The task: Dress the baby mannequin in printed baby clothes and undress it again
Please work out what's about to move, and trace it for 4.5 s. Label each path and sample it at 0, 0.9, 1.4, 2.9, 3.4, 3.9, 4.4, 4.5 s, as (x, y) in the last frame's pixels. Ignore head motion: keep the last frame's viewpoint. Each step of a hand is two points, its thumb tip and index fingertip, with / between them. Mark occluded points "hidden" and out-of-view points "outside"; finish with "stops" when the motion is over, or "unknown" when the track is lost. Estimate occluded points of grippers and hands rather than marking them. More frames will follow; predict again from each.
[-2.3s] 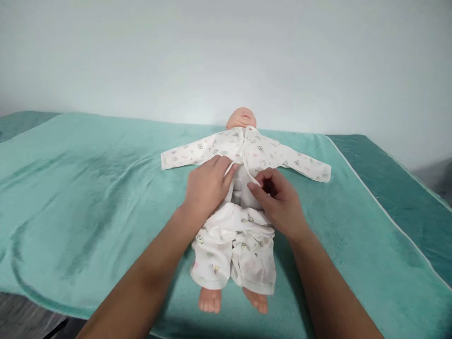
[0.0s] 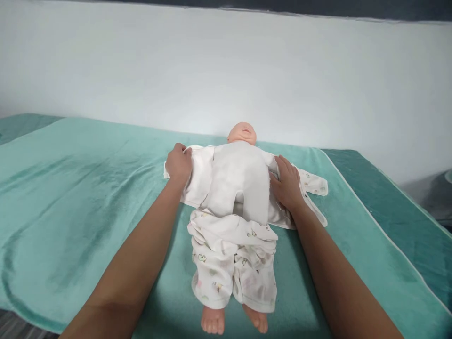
printed baby pants: (233, 256) (233, 255) (233, 269) (231, 260) (236, 258) (236, 261) (238, 258) (239, 257)
printed baby shirt: (271, 182) (283, 188) stops
left hand: (188, 150)/(186, 151) (205, 215)/(200, 215) (210, 212)/(204, 214) (201, 198)/(199, 196) (205, 199)/(206, 201) (205, 239)/(208, 217) (213, 236)/(213, 221) (213, 236)/(212, 223)
right hand: (270, 172)/(272, 157) (269, 220)/(264, 223) (270, 233)/(272, 233) (262, 229)/(263, 228) (272, 211)/(273, 213) (260, 228)/(262, 218) (263, 224)/(257, 213) (265, 223)/(259, 210)

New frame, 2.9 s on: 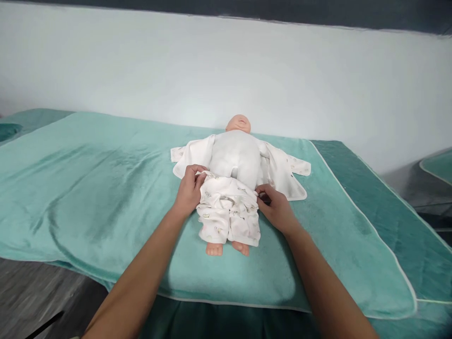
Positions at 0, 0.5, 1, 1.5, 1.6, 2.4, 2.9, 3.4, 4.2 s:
printed baby pants: (229, 207) (231, 205) (230, 208) (230, 205) (231, 205) (234, 205) (233, 209) (234, 196) (235, 200)
left hand: (205, 172)/(203, 171) (208, 173)/(208, 176) (209, 202)/(210, 187) (215, 198)/(214, 189) (215, 198)/(214, 190) (214, 181)/(213, 176) (216, 188)/(214, 185) (218, 152)/(213, 155) (219, 161)/(215, 164)
right hand: (254, 197)/(255, 197) (261, 181)/(263, 184) (252, 195)/(254, 188) (254, 192)/(250, 185) (256, 191)/(251, 182) (263, 177)/(264, 168) (262, 178)/(262, 174) (262, 157)/(264, 161) (258, 164)/(262, 169)

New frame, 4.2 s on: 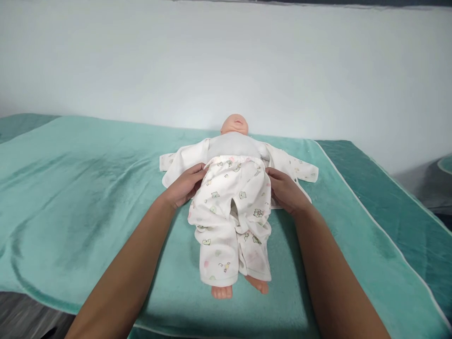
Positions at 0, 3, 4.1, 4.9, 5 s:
right hand: (257, 174)/(262, 180) (252, 166)/(252, 164) (244, 172)/(240, 168) (252, 169)/(247, 166) (254, 168)/(252, 165)

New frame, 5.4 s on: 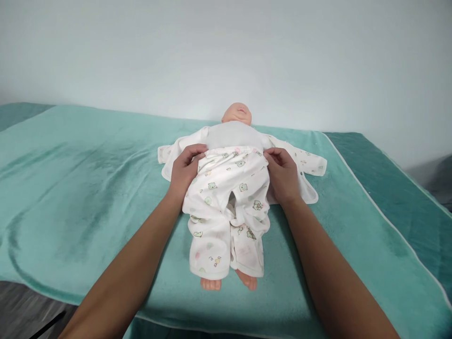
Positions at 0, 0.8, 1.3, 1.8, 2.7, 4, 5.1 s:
printed baby pants: (228, 206) (227, 205) (228, 204) (228, 199) (228, 191) stops
left hand: (206, 156)/(206, 150) (212, 140)/(205, 142) (221, 134)/(217, 135) (212, 126)/(207, 126) (210, 146)/(215, 135) (212, 161)/(216, 159) (215, 160)/(219, 157)
right hand: (264, 154)/(264, 153) (252, 148)/(258, 151) (247, 135)/(250, 141) (248, 127)/(253, 130) (256, 153)/(256, 154) (256, 156)/(260, 157) (251, 163)/(251, 159)

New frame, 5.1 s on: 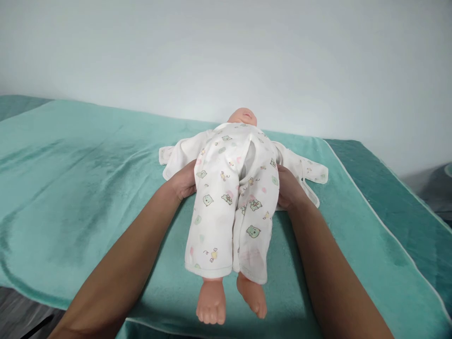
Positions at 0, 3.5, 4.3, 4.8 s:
baby mannequin: (237, 167) hidden (235, 165) (229, 179)

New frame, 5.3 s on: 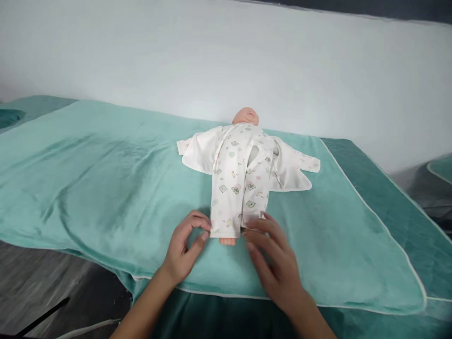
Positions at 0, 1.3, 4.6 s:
left hand: (205, 230)/(209, 230) (210, 177)/(218, 171) (126, 234)/(123, 227)
right hand: (253, 241)/(245, 237) (274, 189)/(267, 189) (294, 168)/(301, 172)

